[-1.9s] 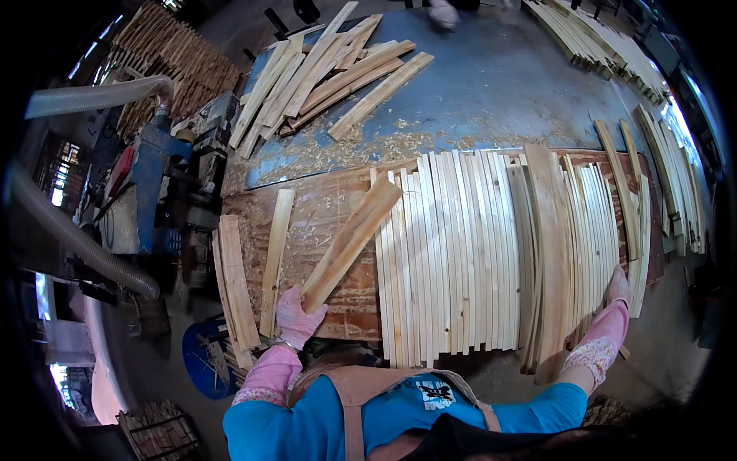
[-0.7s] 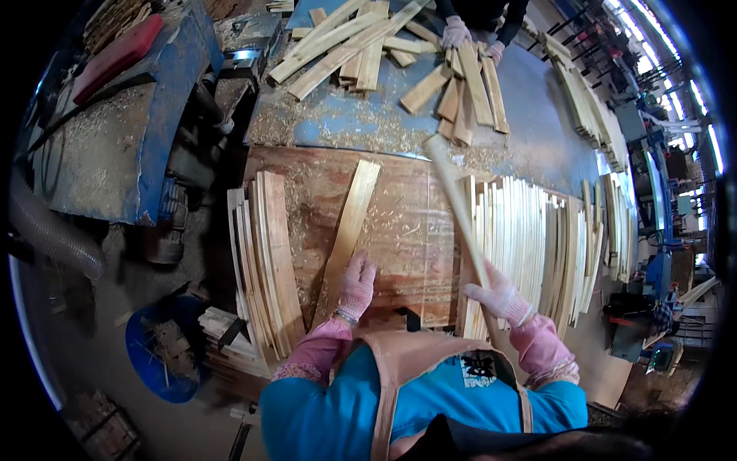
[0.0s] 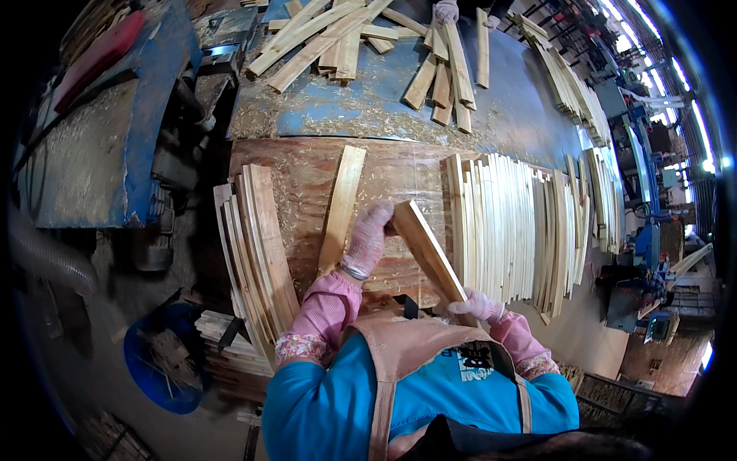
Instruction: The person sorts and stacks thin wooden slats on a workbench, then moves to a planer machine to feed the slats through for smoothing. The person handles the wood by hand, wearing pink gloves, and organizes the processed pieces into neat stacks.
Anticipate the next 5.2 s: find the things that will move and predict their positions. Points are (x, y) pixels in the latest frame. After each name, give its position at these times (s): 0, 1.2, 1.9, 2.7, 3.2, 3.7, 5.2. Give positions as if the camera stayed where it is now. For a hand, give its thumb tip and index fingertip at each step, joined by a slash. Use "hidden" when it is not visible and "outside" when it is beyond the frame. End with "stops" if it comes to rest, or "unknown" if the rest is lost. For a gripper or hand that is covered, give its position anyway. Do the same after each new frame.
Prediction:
pale wooden slat: (349, 44) (380, 47) (450, 181) (451, 164) (451, 164) hidden hidden
pale wooden slat: (326, 41) (326, 41) (317, 59) (440, 176) (443, 159) (443, 159) hidden
pale knotty wooden slat: (302, 37) (302, 37) (302, 37) (312, 41) (318, 37) (385, 111) (442, 152)
light tan wooden slat: hidden (336, 34) (336, 34) (336, 34) (336, 34) (336, 34) (433, 158)
pale wooden slat: hidden (310, 12) (310, 12) (310, 12) (310, 12) (310, 12) (330, 26)
left hand: (380, 202)/(391, 204) (365, 110)/(358, 101) (275, 97)/(269, 90) (268, 72)/(262, 60) (280, 81)/(274, 78) (358, 75)/(343, 60) (306, 82)/(297, 74)
right hand: (449, 308)/(441, 297) (422, 183)/(434, 161) (451, 247)/(465, 228) (444, 231)/(455, 210) (391, 160)/(402, 140) (388, 141)/(395, 132) (430, 184)/(442, 161)

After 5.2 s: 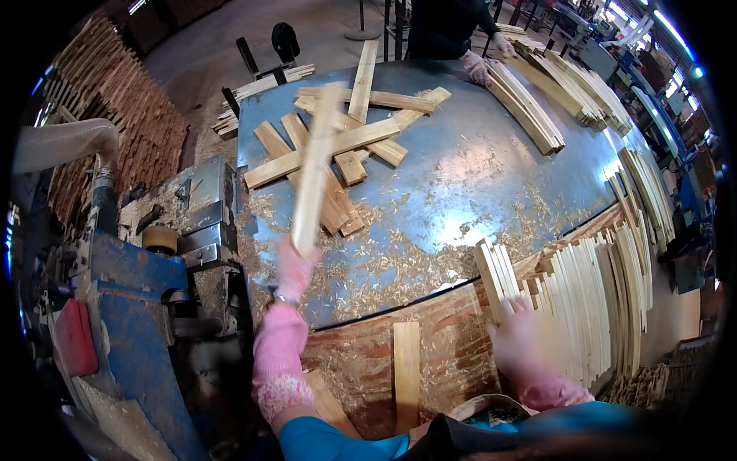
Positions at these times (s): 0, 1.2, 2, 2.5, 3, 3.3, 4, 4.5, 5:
pale wooden slat: (316, 168) (522, 351) hidden hidden hidden hidden hidden hidden hidden
reddish-brown wooden slat: (297, 176) (347, 228) (673, 268) hidden hidden hidden hidden hidden hidden
large bundle of pale slats: (558, 313) (558, 313) (558, 313) (558, 313) (558, 313) (528, 333) (512, 338) (525, 336) (572, 253)
row of pale slats: hidden (643, 290) (643, 290) (599, 278) (638, 282) stops
left hand: (318, 249)/(303, 238) (341, 284)/(346, 270) (477, 389)/(458, 375) (480, 393)/(464, 384) (491, 392)/(472, 384) (495, 392)/(475, 382) (456, 337)/(434, 321) (473, 349)/(461, 336) (488, 336)/(473, 308)
right hand: (497, 330)/(506, 304) (518, 356)/(520, 340) (671, 297)/(672, 285) (635, 270)/(634, 263) (628, 375)/(614, 375) (590, 361)/(575, 365) (575, 325)/(576, 314) (566, 314)/(561, 301) (630, 242)/(623, 217)

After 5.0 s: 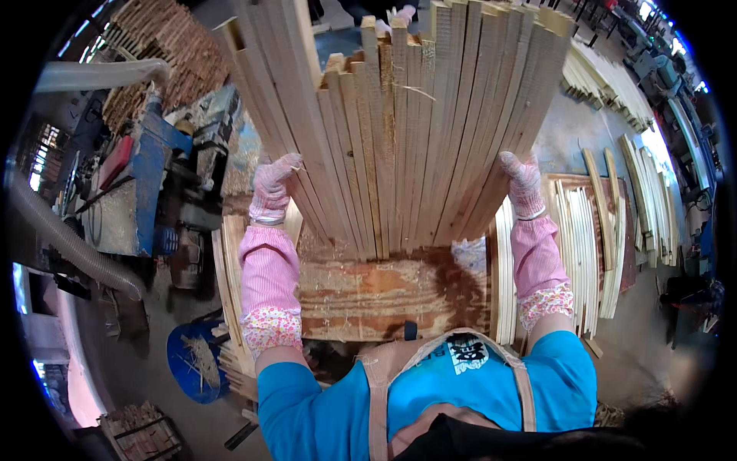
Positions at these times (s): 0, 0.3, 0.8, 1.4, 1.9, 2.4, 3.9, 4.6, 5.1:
large bundle of pale slats: (394, 138) (394, 156) (403, 267) (392, 274) (378, 277) (378, 277) (408, 271) stops
yellowish wooden slat: hidden hidden hidden hidden (397, 251) (416, 260) (456, 307) (390, 292) (316, 313)
left hand: (290, 166)/(295, 152) (328, 185)/(324, 170) (337, 269)/(333, 251) (394, 357)/(390, 325) (384, 347)/(362, 322) (354, 326)/(356, 303) (358, 292)/(341, 279) (295, 303)/(274, 293) (325, 330)/(301, 316)
right hand: (499, 156)/(502, 135) (483, 185)/(488, 167) (473, 272)/(477, 251) (411, 219)/(415, 198) (405, 152)/(410, 142) (496, 180)/(491, 173) (470, 352)/(477, 341) (415, 327)/(416, 318) (349, 348)/(346, 331)

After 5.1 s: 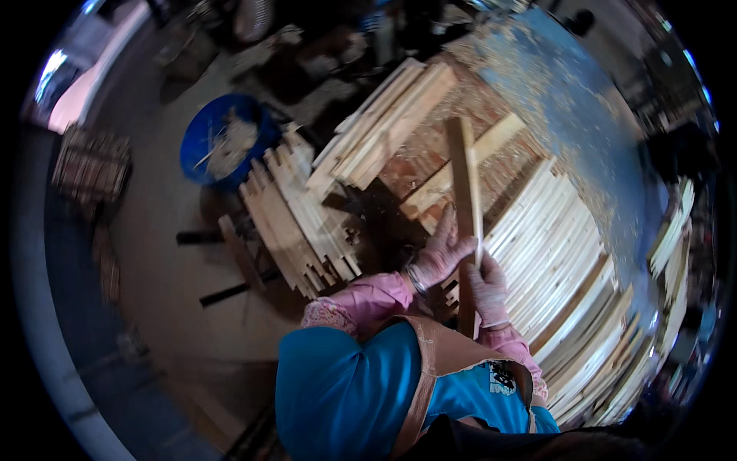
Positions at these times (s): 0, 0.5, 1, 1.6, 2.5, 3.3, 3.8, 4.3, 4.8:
yellowish wooden slat: (468, 213) (285, 231) (279, 222) hidden hidden hidden hidden hidden hidden
wooden slat with dark knots: hidden hidden hidden hidden (532, 264) (551, 250) (605, 346) (581, 377) (583, 369)
row of pale slats: (593, 367) (593, 367) (593, 367) (593, 367) (593, 367) (593, 367) (593, 367) (593, 367) (580, 360)
left hand: (465, 234)/(444, 201) (295, 229)/(285, 230) (291, 202)/(280, 202) (461, 269)/(461, 234) (464, 265)/(461, 233) (466, 266)/(458, 233) (470, 247)/(471, 218) (515, 356)/(519, 331) (544, 323)/(538, 307)
right hand: (465, 268)/(469, 251) (402, 298)/(402, 281) (390, 293)/(398, 277) (436, 319)/(446, 310) (556, 222)/(565, 210) (563, 219)/(577, 214) (619, 336)/(611, 333) (590, 377)/(586, 379) (584, 375)/(579, 377)

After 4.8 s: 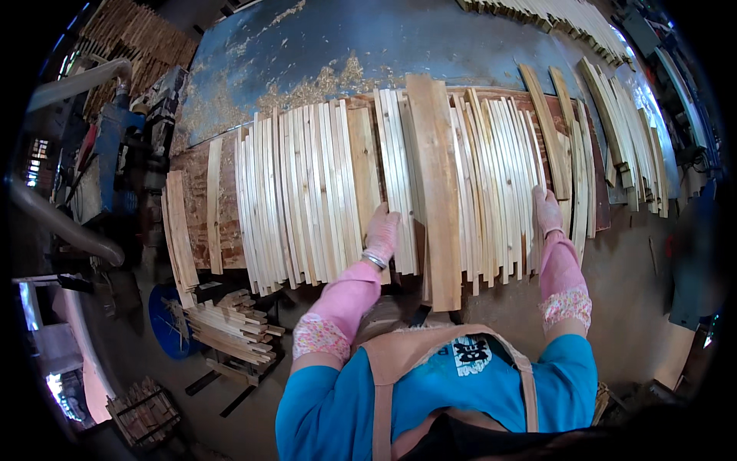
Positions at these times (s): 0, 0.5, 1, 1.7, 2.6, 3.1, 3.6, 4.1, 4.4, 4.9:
wooden slat with dark knots: (538, 179) (541, 184) (522, 186) hidden hidden hidden hidden hidden hidden hidden
small bundle of brownish slats: (435, 190) (435, 190) (412, 194) (409, 189) (613, 158) (601, 142) (594, 137) (598, 140) stops
brown wooden slat: hidden hidden hidden (607, 148) (607, 148) (601, 153) (595, 156) (603, 160) (607, 237) (615, 253)
row of pale slats: (495, 187) (498, 188) (473, 194) (476, 175) stops
left hand: (396, 214)/(384, 207) (378, 241)/(371, 229) (420, 226)/(395, 201) (392, 207)/(391, 198) (601, 179)/(591, 156) (590, 153)/(576, 143) (582, 155)/(574, 149) (586, 148)/(576, 141) (588, 155)/(573, 135) (604, 160)/(589, 141)
right hand: (538, 186)/(543, 190) (536, 187)/(544, 192) (516, 189)/(527, 194) (392, 233)/(424, 206) (598, 187)/(604, 164) (609, 168)/(607, 166) (595, 171)/(591, 179) (597, 176)/(590, 184) (609, 294)/(602, 295) (585, 306)/(585, 305)

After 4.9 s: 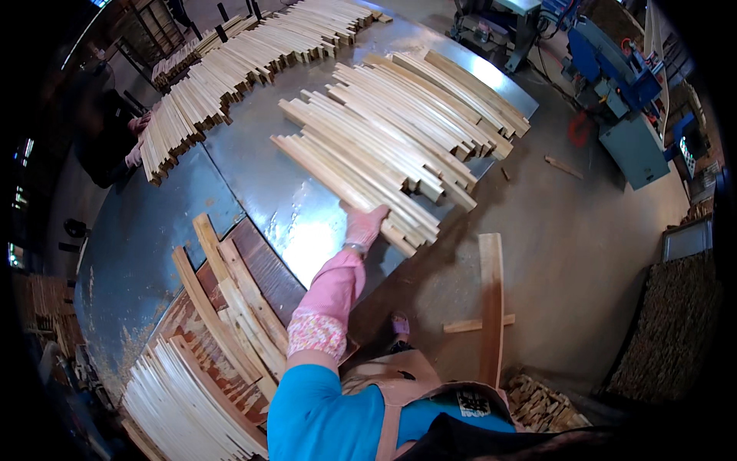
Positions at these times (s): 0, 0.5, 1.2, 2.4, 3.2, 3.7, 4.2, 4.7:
small bundle of brownish slats: (355, 194) (362, 166) (362, 166) (362, 166) hidden hidden hidden hidden
brown wooden slat: (492, 309) (370, 193) (346, 189) (317, 224) hidden hidden hidden hidden
bunch of uneven wooden slats: (236, 305) (236, 305) (245, 329) (239, 320) (220, 409) outside hidden hidden
row of pale slats: (207, 398) (207, 398) (207, 398) (207, 398) (207, 398) (207, 398) (207, 398) (197, 421)
left hand: (388, 206)/(355, 197) (355, 238)/(354, 233) (256, 350)/(231, 347) (268, 346)/(268, 341) (296, 440)/(276, 437) outside outside (256, 447)/(258, 445)
right hand: (484, 393)/(485, 390) (426, 255)/(430, 240) (419, 214)/(436, 193) (275, 334)/(279, 310) (294, 419)/(273, 402) outside (268, 455)/(256, 447) (231, 388)/(232, 370)

